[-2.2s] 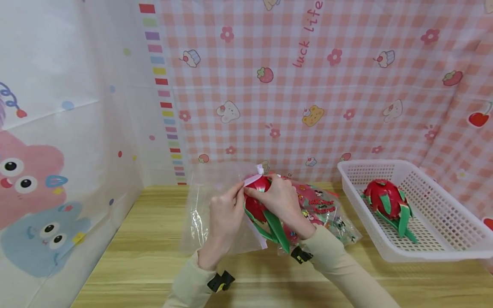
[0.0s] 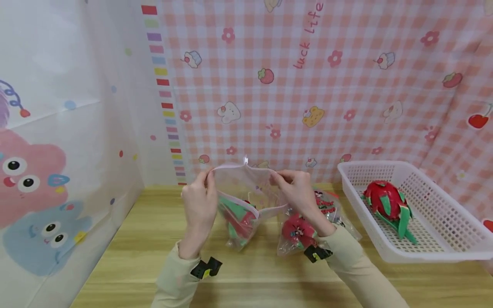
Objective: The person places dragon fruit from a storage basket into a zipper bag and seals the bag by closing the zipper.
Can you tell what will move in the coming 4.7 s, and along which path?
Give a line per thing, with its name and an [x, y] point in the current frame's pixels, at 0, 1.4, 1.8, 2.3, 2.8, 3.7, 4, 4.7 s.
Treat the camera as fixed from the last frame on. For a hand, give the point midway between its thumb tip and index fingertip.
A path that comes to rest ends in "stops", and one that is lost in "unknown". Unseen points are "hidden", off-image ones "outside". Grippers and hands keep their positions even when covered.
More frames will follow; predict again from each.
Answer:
clear zipper bag with pale pink seal: [245, 204] [245, 208] [251, 214] stops
red and green dragon fruit: [240, 222] [231, 232] [237, 239] stops
left hand: [215, 169] [223, 168] [239, 178] [234, 182] [234, 182] [235, 181] [234, 181] [230, 180]
right hand: [268, 173] [271, 178] [280, 183] [280, 183] [280, 182] [363, 166] [372, 185] [373, 188]

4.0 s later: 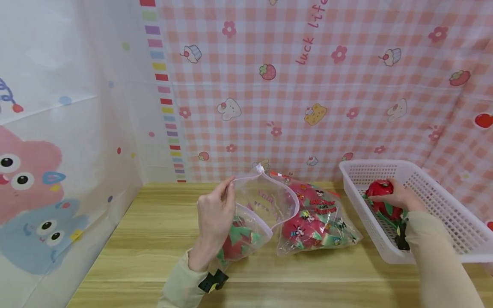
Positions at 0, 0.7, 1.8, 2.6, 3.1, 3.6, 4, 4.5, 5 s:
clear zipper bag with pale pink seal: [253, 216] [251, 215] [250, 215] [251, 214] [250, 215] [249, 215] [249, 214] [245, 218] [243, 223]
red and green dragon fruit: [384, 198] [384, 199] [387, 198] [381, 177] [363, 159] [333, 154] [307, 163] [273, 183] [257, 200]
right hand: [374, 185] [375, 187] [378, 186] [370, 168] [355, 156] [326, 153] [301, 163] [272, 185] [254, 201]

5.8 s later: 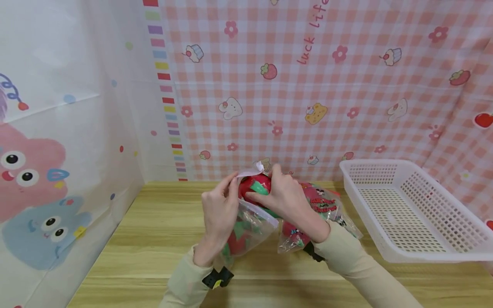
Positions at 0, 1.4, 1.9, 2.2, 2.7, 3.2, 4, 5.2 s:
clear zipper bag with pale pink seal: [250, 221] [251, 214] [257, 211] [256, 212] [241, 204] [232, 215] [227, 233] [229, 226]
red and green dragon fruit: [240, 239] [241, 232] [253, 234] [253, 234] [228, 225] [194, 215] [207, 231] [207, 217]
red and green dragon fruit: [256, 191] [265, 192] [270, 190] [268, 192] [258, 197] [240, 217] [244, 223] [242, 216]
left hand: [237, 174] [225, 171] [229, 176] [225, 181] [217, 162] [233, 172] [248, 233] [242, 227]
right hand: [257, 187] [286, 178] [287, 171] [289, 172] [278, 183] [266, 232] [275, 237] [266, 233]

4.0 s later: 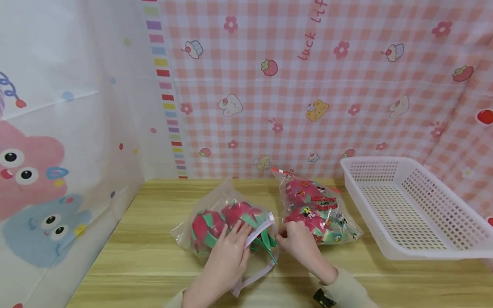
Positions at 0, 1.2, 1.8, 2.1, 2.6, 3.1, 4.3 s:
clear zipper bag with pale pink seal: [227, 231] [229, 224] [229, 222] [226, 218] [223, 215] [219, 211] [213, 207]
red and green dragon fruit: [207, 229] [207, 215] [206, 215] [205, 214] [200, 211] [199, 210] [195, 208]
red and green dragon fruit: [244, 221] [243, 214] [243, 212] [239, 207] [232, 202] [229, 197] [226, 195]
left hand: [249, 231] [243, 225] [241, 222] [243, 218] [241, 217] [241, 214] [234, 201]
right hand: [276, 235] [266, 231] [252, 240] [248, 237] [246, 230] [244, 222] [234, 222]

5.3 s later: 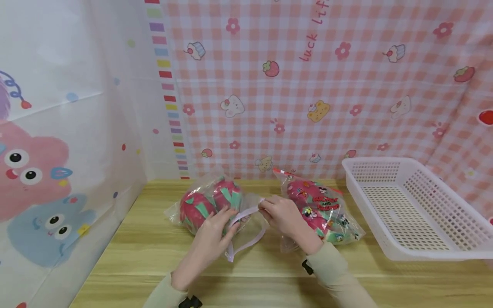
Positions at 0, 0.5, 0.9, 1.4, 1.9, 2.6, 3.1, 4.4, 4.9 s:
clear zipper bag with pale pink seal: [218, 212] [219, 212] [220, 214] [227, 214] [235, 209] [237, 204] [235, 211] stops
red and green dragon fruit: [196, 211] [197, 211] [199, 212] [205, 208] [215, 200] [219, 197] stops
red and green dragon fruit: [226, 197] [227, 198] [228, 199] [237, 199] [246, 197] [249, 200] stops
left hand: [238, 215] [235, 242] [235, 253] [224, 242] [221, 235] [195, 235] [223, 236] [246, 230] [229, 233]
right hand: [256, 207] [257, 201] [259, 201] [269, 201] [272, 209] [276, 213] [272, 224] [276, 222] [276, 222]

